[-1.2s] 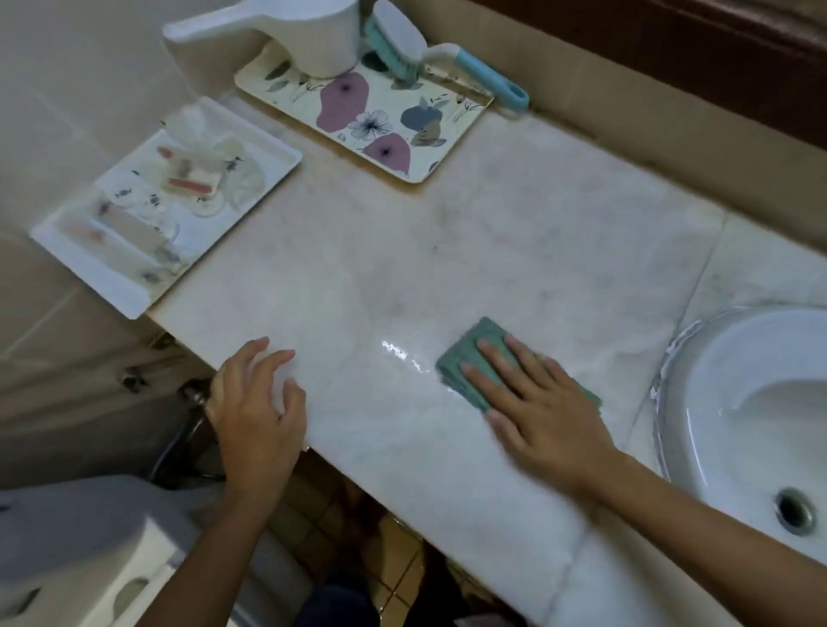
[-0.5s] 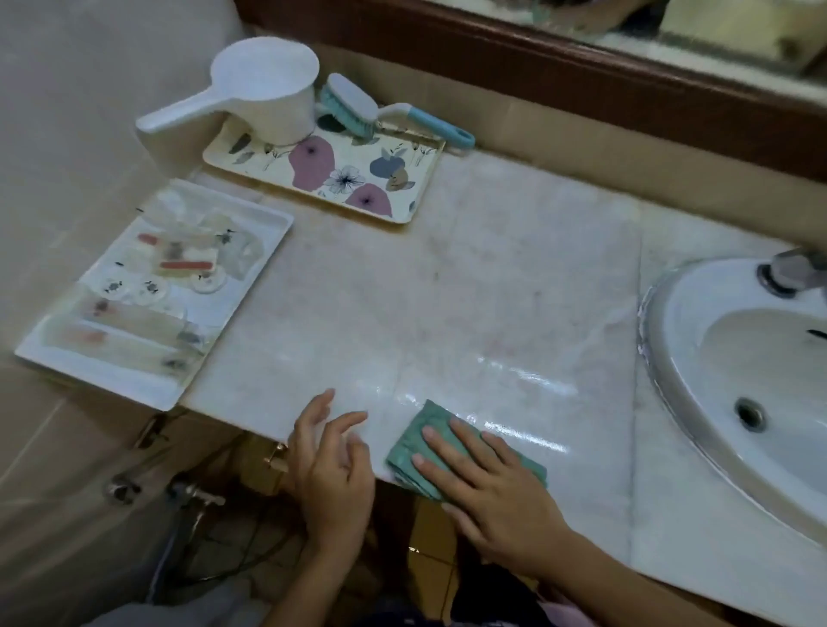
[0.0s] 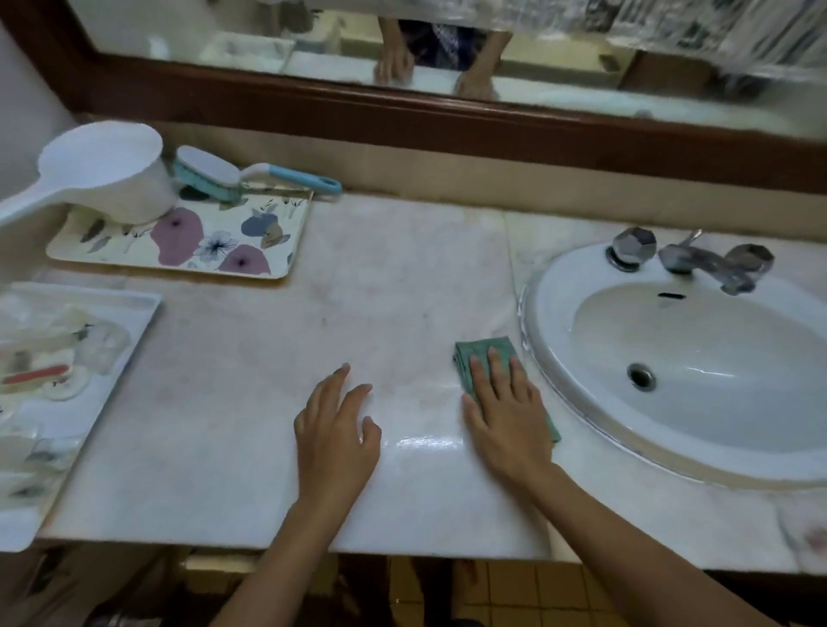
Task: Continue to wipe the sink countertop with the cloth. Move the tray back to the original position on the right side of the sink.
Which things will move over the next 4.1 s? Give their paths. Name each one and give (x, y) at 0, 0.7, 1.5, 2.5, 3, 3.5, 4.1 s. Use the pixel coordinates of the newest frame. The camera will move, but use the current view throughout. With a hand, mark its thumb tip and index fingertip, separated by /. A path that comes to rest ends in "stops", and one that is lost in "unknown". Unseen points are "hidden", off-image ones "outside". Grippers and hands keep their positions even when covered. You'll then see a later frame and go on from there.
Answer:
green cleaning cloth: (501, 385) (411, 304) (341, 365) (333, 371) stops
white tray of toiletries: (45, 394) (45, 394) (45, 394) (45, 403) (143, 418) (509, 465) outside
left hand: (364, 424)/(367, 392) (367, 399)/(365, 375) (249, 456)/(252, 436) outside outside (378, 461)/(389, 402) (806, 476)/(801, 438)
right hand: (470, 394)/(477, 351) (394, 321)/(386, 287) (328, 393)/(299, 361) (105, 290)/(104, 278) (248, 332)/(239, 317) (667, 513)/(660, 499) outside

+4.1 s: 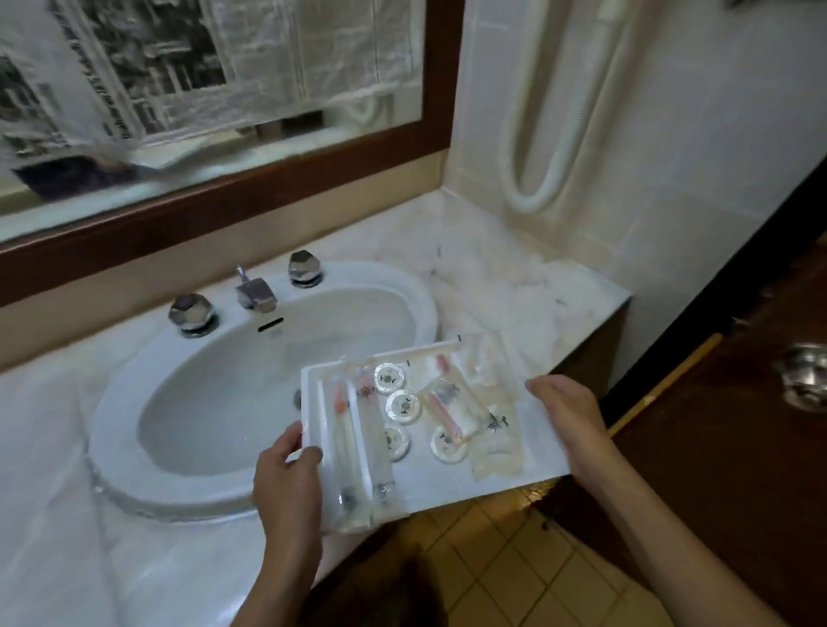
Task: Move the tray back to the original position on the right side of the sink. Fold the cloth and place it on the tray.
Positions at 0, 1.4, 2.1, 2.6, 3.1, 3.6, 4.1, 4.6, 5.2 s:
white tray of toiletries: (429, 427) (405, 238) (393, 237) (393, 237) hidden hidden hidden hidden hidden
left hand: (310, 451)/(304, 417) (386, 231)/(357, 223) (391, 258)/(376, 242) (295, 533)/(284, 513) outside outside outside outside outside
right hand: (525, 380)/(522, 384) (437, 199)/(442, 196) (430, 230)/(425, 219) (346, 427)/(327, 425) outside outside outside outside outside

